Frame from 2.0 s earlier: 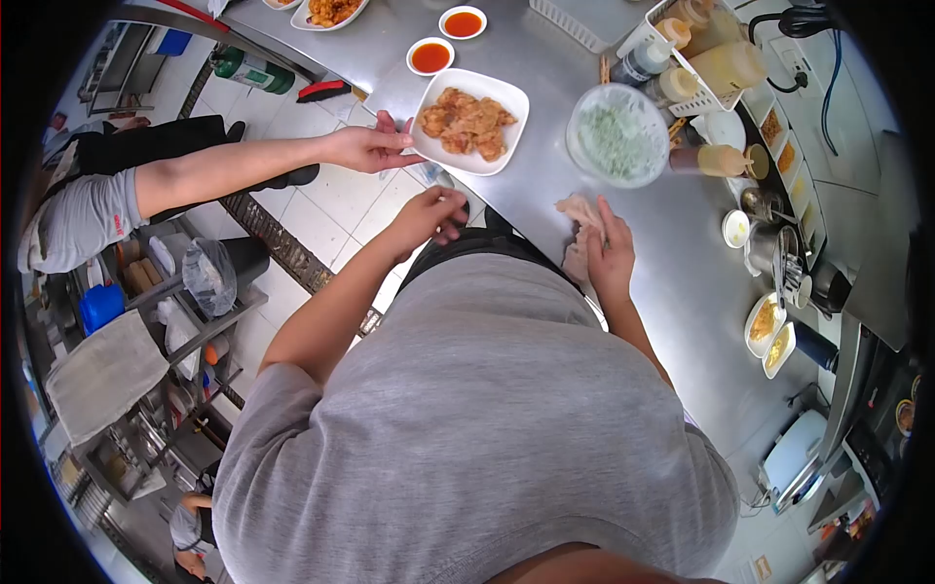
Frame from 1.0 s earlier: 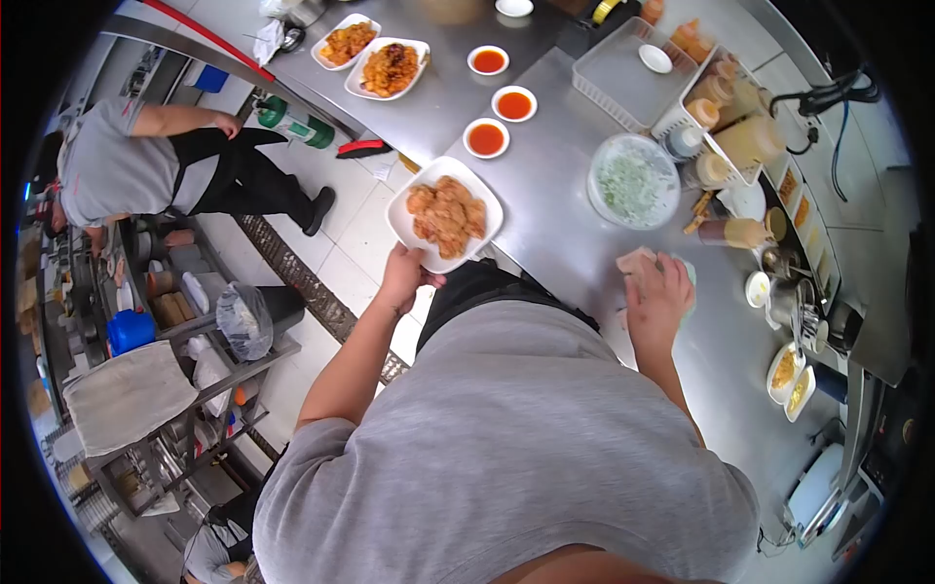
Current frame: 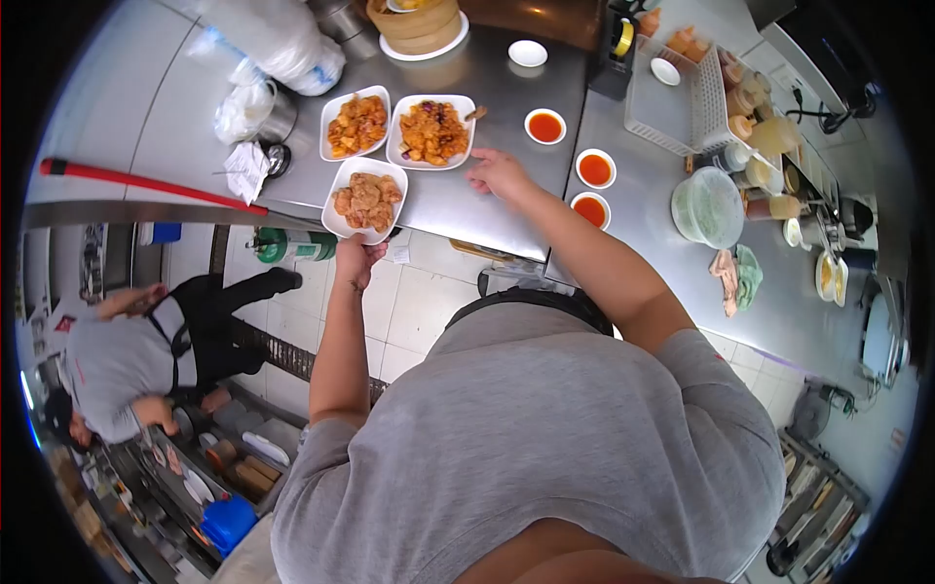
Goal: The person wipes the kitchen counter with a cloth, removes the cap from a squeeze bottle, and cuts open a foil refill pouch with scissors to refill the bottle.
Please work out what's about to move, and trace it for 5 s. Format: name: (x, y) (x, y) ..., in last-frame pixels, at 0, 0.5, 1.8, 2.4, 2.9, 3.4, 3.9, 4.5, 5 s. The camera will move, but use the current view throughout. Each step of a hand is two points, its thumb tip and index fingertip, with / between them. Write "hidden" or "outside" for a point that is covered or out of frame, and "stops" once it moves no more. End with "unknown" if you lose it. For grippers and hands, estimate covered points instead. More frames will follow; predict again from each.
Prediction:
white square plate of fried meat pieces: (365, 200) (352, 172) stops
small white dish of red sauce: (590, 212) (588, 213) (520, 115) stops
small white dish of red sauce: (595, 169) (593, 167) (563, 119) stops
green and pink wiping cloths: (736, 277) (736, 277) (736, 277) (720, 258) (744, 285) (762, 301) (754, 245) stops
squeeze bottle of dark red sauce: (768, 209) (768, 209) (768, 209) (768, 209) (763, 202) (780, 224) (802, 246) stops
round clear plastic tub of chopped greens: (709, 209) (709, 209) (709, 209) (709, 209) (709, 209) (709, 209) (675, 214) (654, 217) (654, 217)
wooden clothespin: (748, 213) (748, 213) (748, 213) (748, 213) (748, 213) (748, 213) (748, 213) (754, 222) (737, 382)
left hand: (363, 233)/(372, 227) (438, 218)/(446, 213) (505, 160)/(501, 152) (683, 214)/(689, 197) (752, 235)/(746, 206) (780, 242)/(775, 214) (705, 258)/(707, 223) (691, 343)/(696, 340) (674, 333)/(672, 323)
right hand: (471, 171)/(469, 158) (585, 187)/(618, 140) (595, 170)/(619, 135) (720, 252)/(733, 238) (743, 293)/(744, 277) (758, 309)/(768, 288) (753, 241)/(764, 227) (753, 233)/(759, 217) (732, 390)/(731, 389)

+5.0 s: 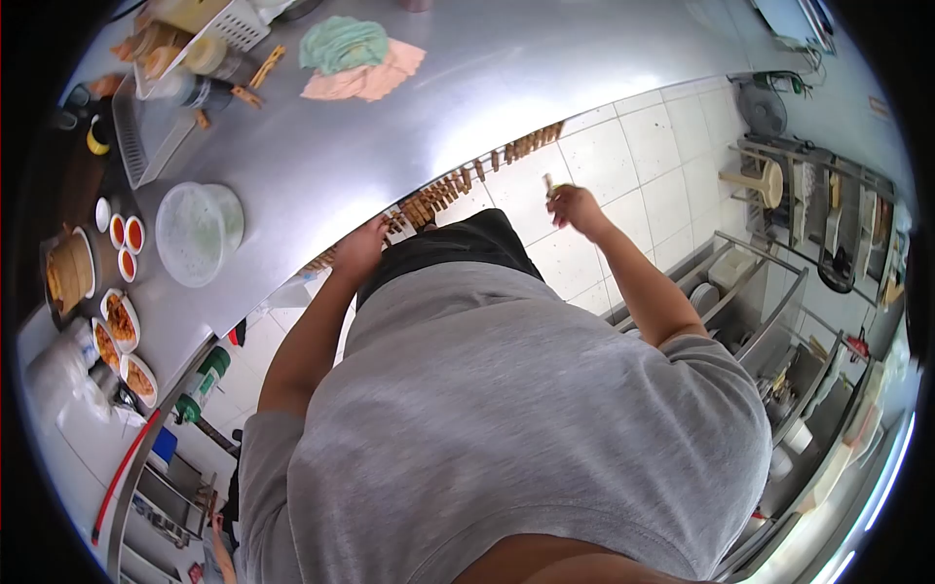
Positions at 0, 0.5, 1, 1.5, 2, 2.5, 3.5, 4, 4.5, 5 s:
wooden clothespin: (549, 187) (530, 145) hidden hidden hidden hidden hidden hidden hidden hidden
wooden clothespin: (247, 96) (247, 96) (247, 96) (286, 119) (486, 212) (389, 261) hidden hidden hidden hidden
wooden clothespin: (267, 66) (267, 66) (267, 66) (267, 66) (267, 66) (265, 78) (262, 101) (524, 288) (504, 163) hidden
left hand: (385, 227)/(380, 215) (385, 229)/(379, 222) (393, 229)/(380, 214) (393, 235)/(381, 220) (292, 262)/(286, 254) (343, 235)/(346, 226) (344, 223)/(336, 210) (484, 156)/(478, 135) (484, 148)/(481, 146) (345, 125)/(343, 120)
right hand: (549, 202)/(550, 199) (531, 156)/(527, 154) (339, 133)/(356, 126) (292, 127)/(293, 130) (497, 227)/(487, 224) (399, 271)/(397, 271) (267, 95)/(254, 80) (535, 292)/(533, 293) (512, 169)/(507, 172) (535, 214)/(534, 212)

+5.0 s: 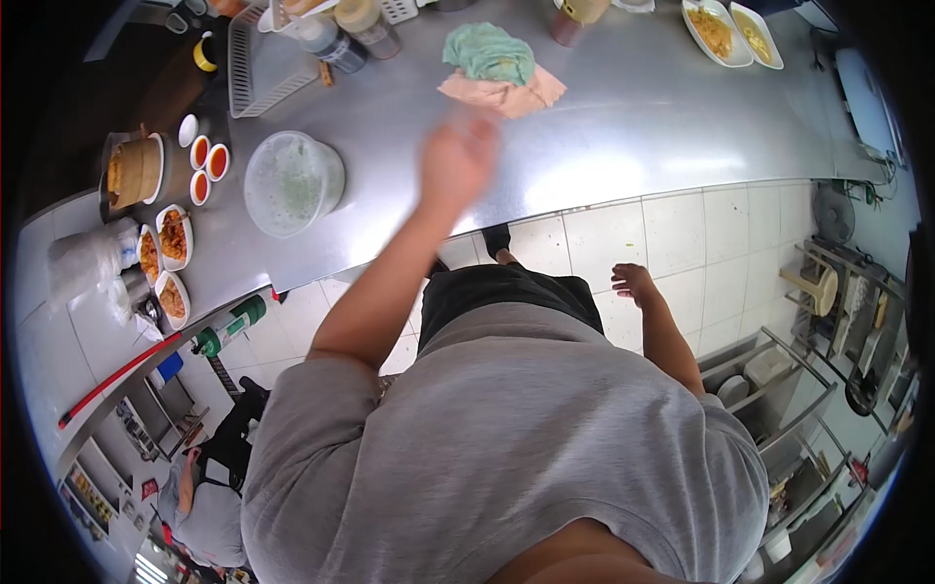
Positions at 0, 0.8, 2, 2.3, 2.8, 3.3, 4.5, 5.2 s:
green and pink wiping cloths: (498, 69) (498, 69) (498, 69) (498, 69) (498, 69) (498, 69) (378, 150) (356, 240)
round clear plastic tub of chopped greens: (294, 182) (294, 182) (294, 182) (294, 182) (294, 182) (294, 182) (284, 185) (245, 222)
wooden clothespin: (324, 72) (525, 268) (505, 253) (493, 258) (485, 247) hidden hidden hidden
left hand: (486, 135)/(483, 128) (504, 284)/(499, 277) (490, 239)/(486, 221) (489, 236)/(470, 227) (483, 230)/(479, 223) (465, 236)/(469, 216) (268, 244)/(260, 230) (231, 281)/(225, 264)
right hand: (614, 269)/(612, 267) (552, 247)/(532, 237) (509, 268)/(506, 268) (497, 276)/(495, 275) (487, 260)/(486, 271) (474, 269)/(479, 264) (368, 155)/(352, 137) (380, 265)/(351, 253)

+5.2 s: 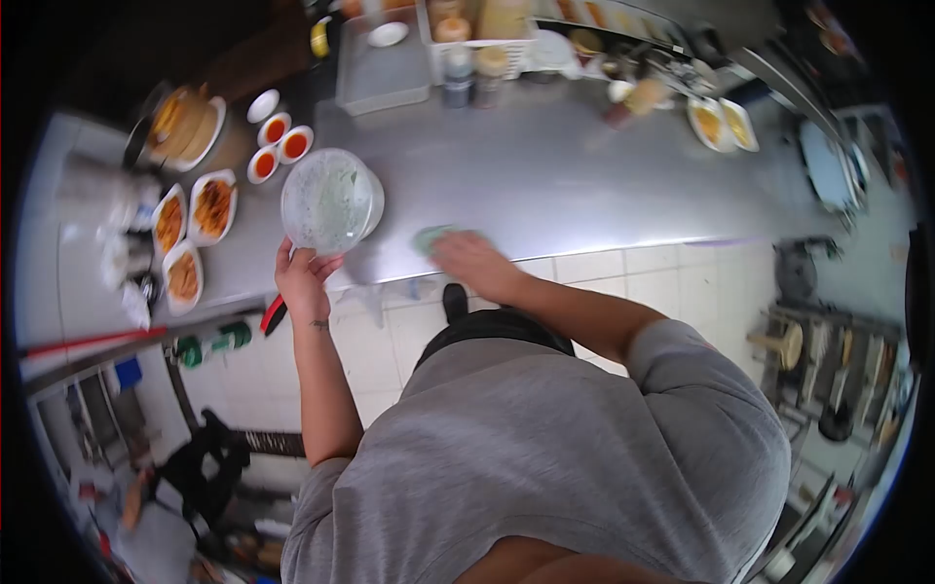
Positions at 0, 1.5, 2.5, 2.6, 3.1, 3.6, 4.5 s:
green and pink wiping cloths: (446, 245) (746, 192) stops
round clear plastic tub of chopped greens: (332, 201) (414, 134) stops
large squeeze bottle of pale yellow sauce: (504, 18) (507, 8) (555, 143) (554, 149) (596, 141) (649, 145) (616, 183)
translucent nozzle cap: hidden outside (571, 126) (569, 133) (627, 117) (683, 115) (655, 150)
white square plate of fried balls: hidden hidden (422, 195) (422, 195) (422, 195) (422, 195) (332, 233)
left hand: (310, 249)/(297, 235) (532, 30)/(491, 8) (596, 145)/(552, 104) (592, 151)/(549, 113) (620, 154)/(597, 110) (660, 171)/(642, 131) (338, 279)/(335, 276)
right hand: (461, 273)/(438, 256) (722, 160)/(730, 146) (554, 11)/(557, 14) (559, 4)/(557, 6) (700, 73)/(705, 65) (669, 124)/(664, 102) (636, 176)/(635, 136)

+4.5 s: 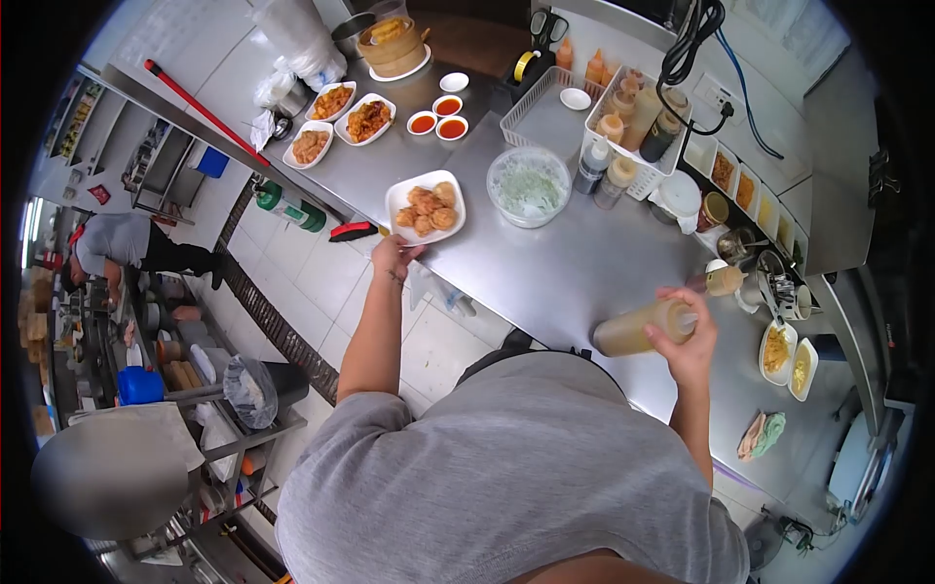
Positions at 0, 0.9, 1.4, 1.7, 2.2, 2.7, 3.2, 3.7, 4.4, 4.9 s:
large squeeze bottle of pale yellow sauce: (640, 328) (627, 308) (676, 342) (775, 402) (766, 532) (773, 484) (807, 482) (824, 491) (818, 463) (821, 450)
translucent nozzle cap: (681, 318) (671, 292) (744, 327) (839, 420) (794, 557) (797, 493) (826, 479) (835, 486) (841, 475) (809, 450)
white square plate of fried balls: (425, 207) (345, 161) (345, 161) hidden hidden hidden hidden hidden hidden hidden
left hand: (403, 240)/(404, 237) (484, 204)/(445, 147) (650, 363)/(687, 316) (746, 410)/(791, 373) (744, 528)/(772, 518) (749, 492)/(783, 461) (793, 495)/(814, 462) (808, 498)/(824, 470) (810, 479)/(824, 451) unknown
right hand: (649, 327)/(672, 296) (630, 298)/(669, 282) (715, 321)/(735, 315) (823, 424)/(829, 400) (774, 563)/(794, 545) (784, 508)/(800, 477) (816, 498)/(826, 472) (832, 499)/(839, 485) (837, 482)/(845, 474) (803, 457)/(814, 441)

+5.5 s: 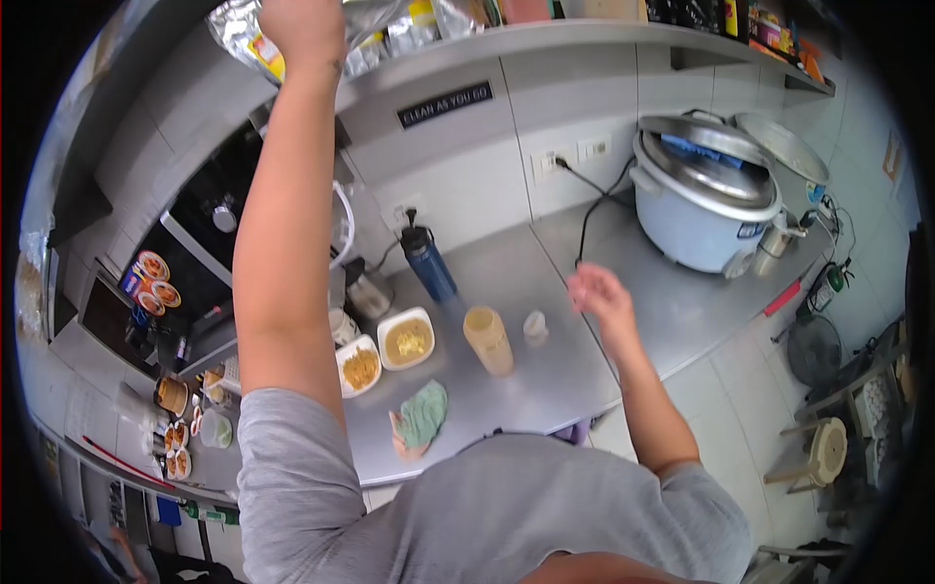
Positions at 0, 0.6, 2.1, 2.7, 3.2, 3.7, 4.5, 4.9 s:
silver foil refill pouch: (355, 26) (606, 238) (487, 264) (477, 266) (494, 276) (500, 276) (508, 267) (506, 257)
left hand: outside (445, 258)/(440, 217) (451, 334)/(445, 329) (428, 326)/(421, 333) (497, 229)/(495, 182) (532, 241)/(518, 205) (475, 356)/(445, 328) (458, 318)/(432, 292)
right hand: (581, 291)/(581, 268) (673, 289)/(651, 271) (485, 236)/(499, 194) (484, 234)/(500, 185) (513, 233)/(523, 191) (556, 267)/(565, 239) (576, 284)/(589, 278) (568, 264)/(584, 264)

